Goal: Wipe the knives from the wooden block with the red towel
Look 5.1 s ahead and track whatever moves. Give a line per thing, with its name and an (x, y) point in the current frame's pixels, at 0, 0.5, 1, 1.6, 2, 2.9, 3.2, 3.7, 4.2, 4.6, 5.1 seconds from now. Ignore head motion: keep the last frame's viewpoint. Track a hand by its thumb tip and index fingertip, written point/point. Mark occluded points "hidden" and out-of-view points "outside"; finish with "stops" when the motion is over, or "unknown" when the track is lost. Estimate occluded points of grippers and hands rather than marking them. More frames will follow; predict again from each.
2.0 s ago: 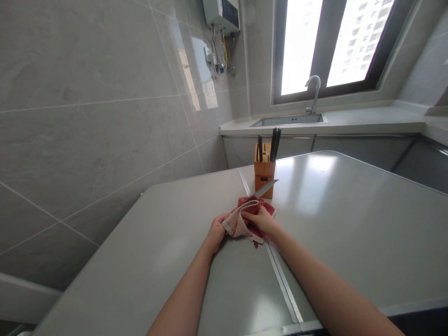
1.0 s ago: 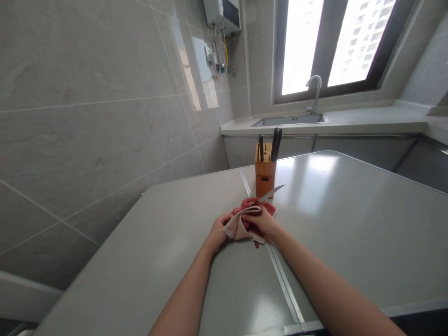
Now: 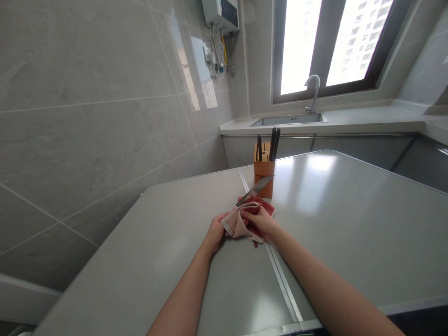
slim knife with steel and black handle: (248, 195) (252, 198) (257, 201) (254, 198) (254, 198) (253, 197) (255, 198) (253, 193) (250, 192) (255, 193) (250, 192)
left hand: (232, 214)/(239, 214) (235, 218)/(238, 217) (237, 223)/(236, 223) (236, 219)/(239, 218) (235, 218)/(238, 216) (236, 220)/(238, 218) (237, 220)/(241, 220) (235, 218)/(240, 220) (239, 219)/(244, 216) (234, 219)/(237, 221) (238, 223)/(242, 226)

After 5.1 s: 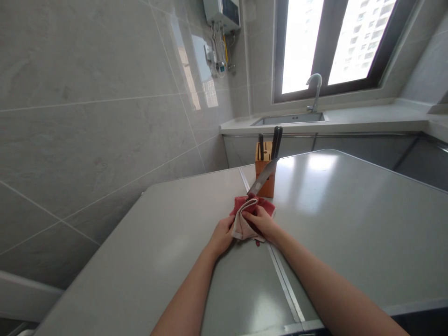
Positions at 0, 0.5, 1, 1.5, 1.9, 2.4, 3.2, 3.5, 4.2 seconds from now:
slim knife with steel and black handle: (252, 191) (257, 195) (256, 195) (256, 192) (257, 192) (254, 192) (259, 197) (261, 197) (257, 193)
left hand: (240, 222)/(243, 225) (239, 218)/(242, 225) (239, 218)/(242, 223) (233, 218)/(239, 217) (232, 216)/(236, 220) (237, 221)/(242, 221) (239, 223)/(241, 223) (238, 224)/(242, 219) (233, 218)/(233, 225)
right hand: (243, 212)/(242, 211) (240, 220)/(240, 215) (242, 213)/(242, 211) (250, 203)/(246, 205) (249, 203)/(246, 203) (245, 210)/(244, 209) (241, 215)/(240, 211) (243, 210)/(241, 209) (246, 207)/(244, 207)

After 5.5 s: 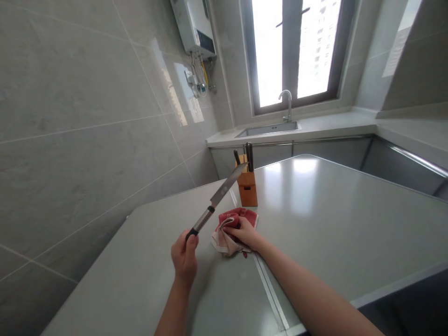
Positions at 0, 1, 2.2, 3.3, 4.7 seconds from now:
slim knife with steel and black handle: (215, 202) (224, 189) (242, 162) (245, 145) (244, 161)
left hand: (192, 236)/(197, 238) (204, 214)/(202, 225) (221, 159)/(211, 175) (236, 125)/(229, 139) (243, 147)/(234, 157)

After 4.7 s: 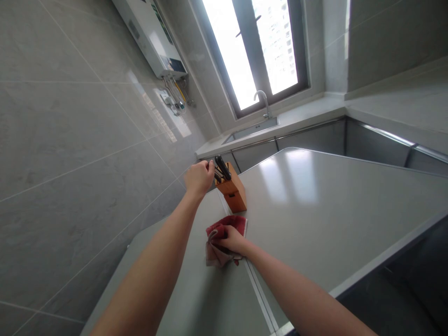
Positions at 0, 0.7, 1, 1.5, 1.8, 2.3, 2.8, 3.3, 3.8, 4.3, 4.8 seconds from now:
cleaver with black handle: (225, 167) (225, 167) (225, 167) (225, 167) (224, 167) (223, 164) (218, 155) (196, 144) (179, 157) (172, 218) (185, 232)
left hand: (213, 161)/(209, 171) (216, 164)/(212, 174) (215, 163)/(208, 172) (223, 160)/(214, 165) (225, 158)/(216, 166) (222, 152)/(215, 160) (210, 132)/(207, 141) (162, 114)/(164, 123) (122, 175)/(126, 177) (142, 254)/(141, 255) (154, 266)/(155, 269)

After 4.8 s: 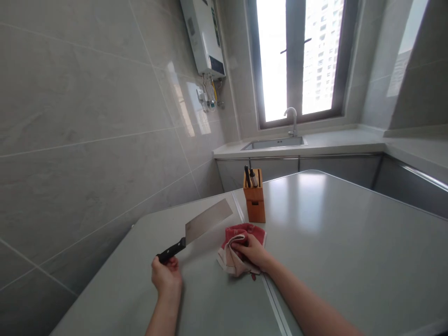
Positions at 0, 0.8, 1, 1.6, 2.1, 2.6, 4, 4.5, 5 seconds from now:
red and pink towel: (239, 248) (239, 249) (239, 248) (239, 248) (241, 244) (249, 238) (242, 252) stops
cleaver with black handle: (198, 227) (206, 229) (204, 229) (215, 230) (222, 228) (232, 227) (237, 223) (236, 224) (240, 224)
left hand: (163, 254)/(163, 257) (167, 252)/(169, 252) (166, 252)/(168, 253) (175, 245)/(176, 246) (186, 243)/(188, 246) (211, 255)/(211, 256) (217, 258)/(216, 260) (217, 257)/(216, 260) (220, 261)/(219, 260)
right hand: (233, 244)/(233, 241) (238, 234)/(235, 234) (240, 232)/(236, 233) (242, 230)/(241, 230) (249, 224)/(248, 225) (257, 217)/(253, 217) (244, 244)/(242, 243) (238, 246)/(238, 242) (238, 245)/(235, 236)

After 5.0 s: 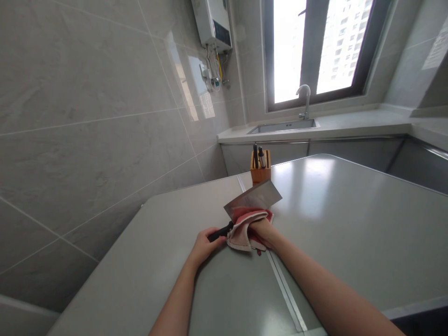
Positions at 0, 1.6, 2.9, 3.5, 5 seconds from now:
red and pink towel: (247, 230) hidden (246, 228) (256, 219) (271, 216)
cleaver with black handle: (246, 204) (243, 212) (248, 205) (248, 210) (249, 215)

